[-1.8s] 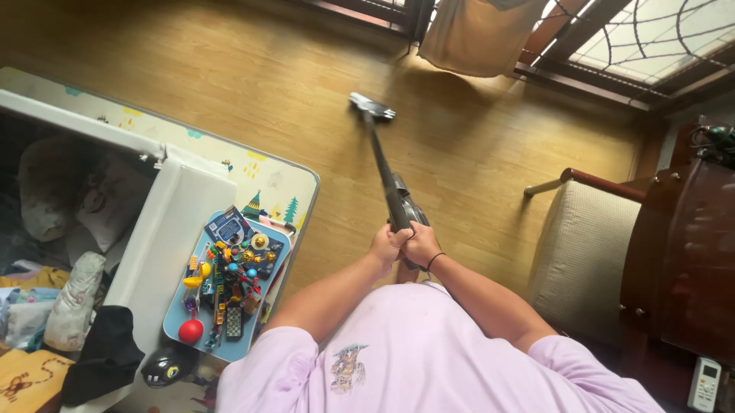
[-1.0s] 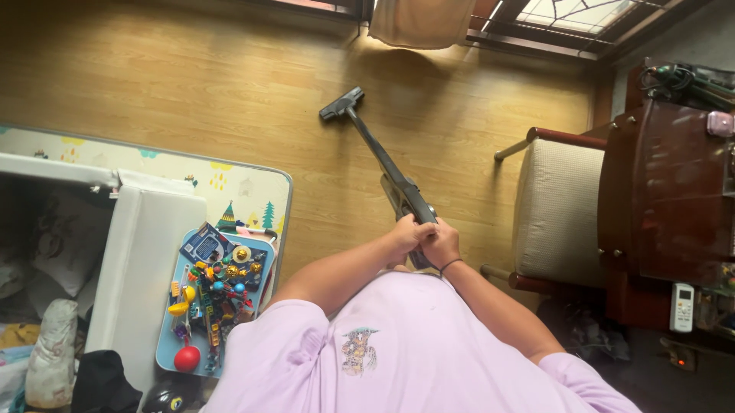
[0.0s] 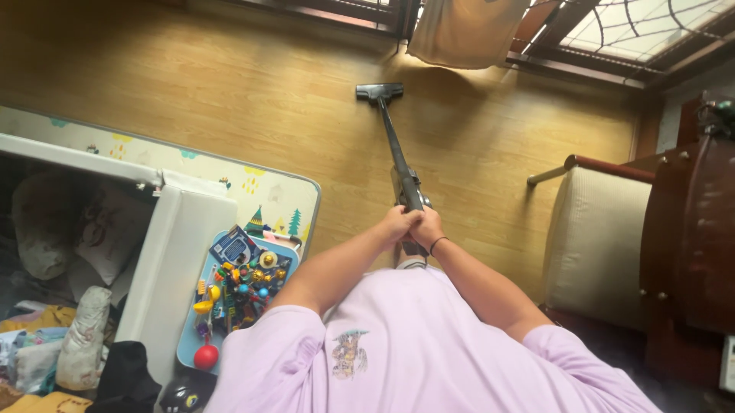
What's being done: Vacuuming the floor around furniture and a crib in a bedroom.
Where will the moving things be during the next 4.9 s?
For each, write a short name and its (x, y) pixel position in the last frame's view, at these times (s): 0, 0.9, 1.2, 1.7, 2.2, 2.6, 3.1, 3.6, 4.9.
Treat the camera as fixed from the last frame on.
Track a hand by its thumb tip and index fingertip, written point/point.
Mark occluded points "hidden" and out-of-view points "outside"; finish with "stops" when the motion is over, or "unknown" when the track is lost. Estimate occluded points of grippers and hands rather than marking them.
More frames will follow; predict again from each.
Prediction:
dark gray stick vacuum cleaner: (403, 170) (393, 122) (357, 165) (336, 218) (330, 210) (315, 213) (328, 222) (336, 238) (434, 333)
left hand: (424, 214)/(422, 214) (411, 155)/(408, 160) (376, 201)/(375, 204) (368, 260)/(371, 264) (354, 244)/(359, 249) (343, 250)/(349, 257) (364, 265)/(367, 270) (376, 287)/(379, 291) outside
right hand: (405, 215)/(404, 215) (396, 164)/(398, 164) (359, 215)/(364, 211) (343, 281)/(346, 271) (334, 266)/(340, 255) (324, 277)/(327, 265) (344, 275)/(350, 269) (359, 291)/(365, 290) (449, 395)/(456, 396)

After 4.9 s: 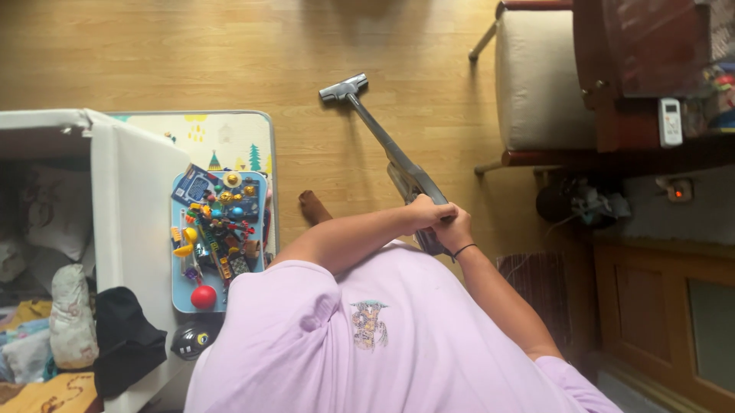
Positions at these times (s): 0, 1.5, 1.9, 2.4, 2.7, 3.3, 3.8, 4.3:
dark gray stick vacuum cleaner: (400, 159) (316, 97) (289, 77) (279, 53) (287, 35) outside outside outside
left hand: (455, 210)/(450, 218) (343, 136)/(349, 136) (317, 120)/(321, 119) (314, 96)/(320, 96) (322, 73)/(328, 78) (328, 8)/(333, 20) outside outside
right hand: (429, 215)/(436, 214) (326, 150)/(332, 143) (301, 132)/(307, 127) (295, 105)/(302, 100) (303, 92)/(310, 83) (313, 43)/(319, 39) (307, 9)/(310, 6) (292, 1)/(293, 1)

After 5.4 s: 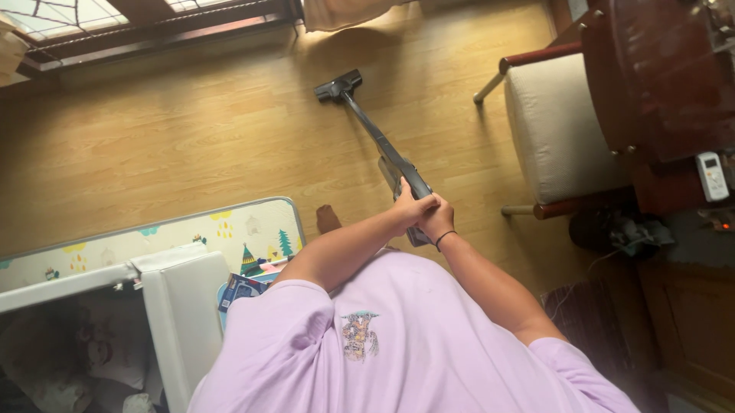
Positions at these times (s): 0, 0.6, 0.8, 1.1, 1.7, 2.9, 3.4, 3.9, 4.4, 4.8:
dark gray stick vacuum cleaner: (393, 157) (399, 173) (382, 161) (363, 134) (332, 78) (322, 73) (338, 66) (367, 87) (413, 130) (428, 156)
left hand: (438, 201)/(404, 175) (439, 219)/(409, 191) (412, 204)/(381, 179) (386, 175)/(367, 148) (349, 120)/(327, 101) (337, 118)/(317, 98) (360, 109)/(336, 92) (395, 133)/(367, 111) (438, 179)/(410, 150) (459, 207)/(426, 175)
right hand: (411, 206)/(418, 203) (414, 221)/(415, 217) (390, 211)/(390, 206) (363, 184)/(362, 181) (331, 134)/(335, 124) (316, 122)/(315, 118) (344, 122)/(346, 117) (375, 142)/(378, 136) (412, 184)/(416, 176) (431, 209)/(432, 203)

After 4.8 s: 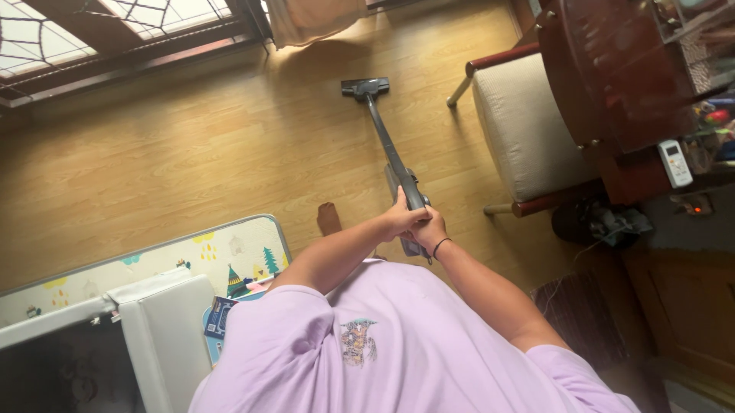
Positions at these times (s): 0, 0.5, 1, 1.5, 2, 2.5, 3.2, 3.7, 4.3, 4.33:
dark gray stick vacuum cleaner: (397, 165) (398, 146) (387, 78) (380, 40) (391, 31) (420, 45) (437, 27) (453, 11) (446, 36) (446, 40)
left hand: (430, 214)/(398, 185) (430, 192)/(402, 165) (419, 123)/(390, 104) (409, 82)/(382, 67) (422, 69)/(393, 58) (437, 89)/(414, 74) (448, 69)/(426, 50) (475, 53)/(449, 36) (463, 84)/(437, 65) (463, 87)/(437, 68)
right hand: (404, 218)/(406, 212) (405, 199)/(408, 195) (397, 136)/(399, 132) (388, 95)/(391, 91) (401, 83)/(405, 79) (412, 93)/(418, 88) (423, 75)/(428, 70) (449, 61)/(449, 61) (437, 91)/(438, 88) (437, 95)/(439, 93)

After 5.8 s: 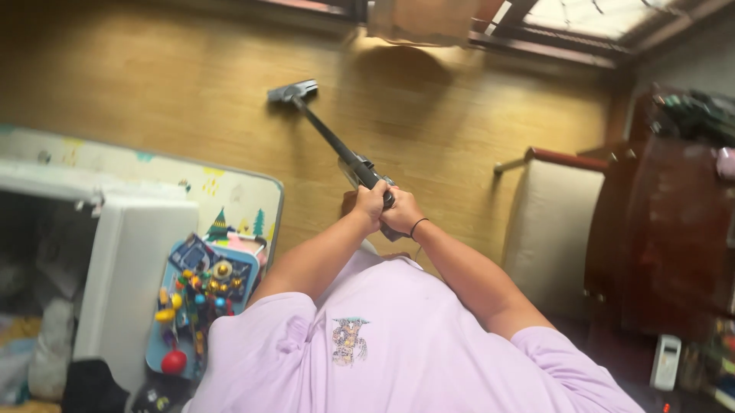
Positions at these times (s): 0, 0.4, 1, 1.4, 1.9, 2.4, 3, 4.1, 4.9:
dark gray stick vacuum cleaner: (350, 159) (318, 145) (260, 101) (217, 98) (167, 82) (134, 105) (160, 129) (177, 137) (131, 109)
left hand: (388, 183)/(393, 187) (364, 165)/(369, 169) (308, 108)/(315, 118) (259, 104)/(270, 110) (205, 81)/(220, 86) (171, 84)/(185, 89) (198, 106)/(218, 116) (220, 115)/(236, 126) (169, 92)/(185, 99)
right hand: (375, 209)/(378, 199) (353, 193)/(355, 181) (297, 140)/(301, 130) (258, 135)/(262, 126) (214, 109)/(219, 100) (191, 107)/(190, 100) (219, 133)/(217, 127) (236, 143)/(237, 137) (181, 116)/(180, 112)

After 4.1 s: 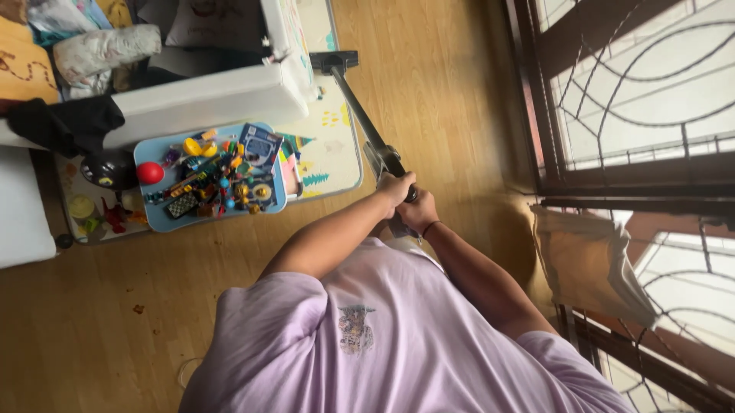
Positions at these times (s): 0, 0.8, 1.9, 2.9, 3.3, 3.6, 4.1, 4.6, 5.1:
dark gray stick vacuum cleaner: (377, 142) (384, 87) outside outside outside outside outside outside outside
left hand: (414, 175)/(409, 187) (415, 114)/(414, 126) (366, 16)/(367, 32) outside outside outside outside outside outside
right hand: (394, 201)/(400, 196) (398, 140)/(400, 133) (346, 42)/(353, 39) outside outside outside outside outside outside

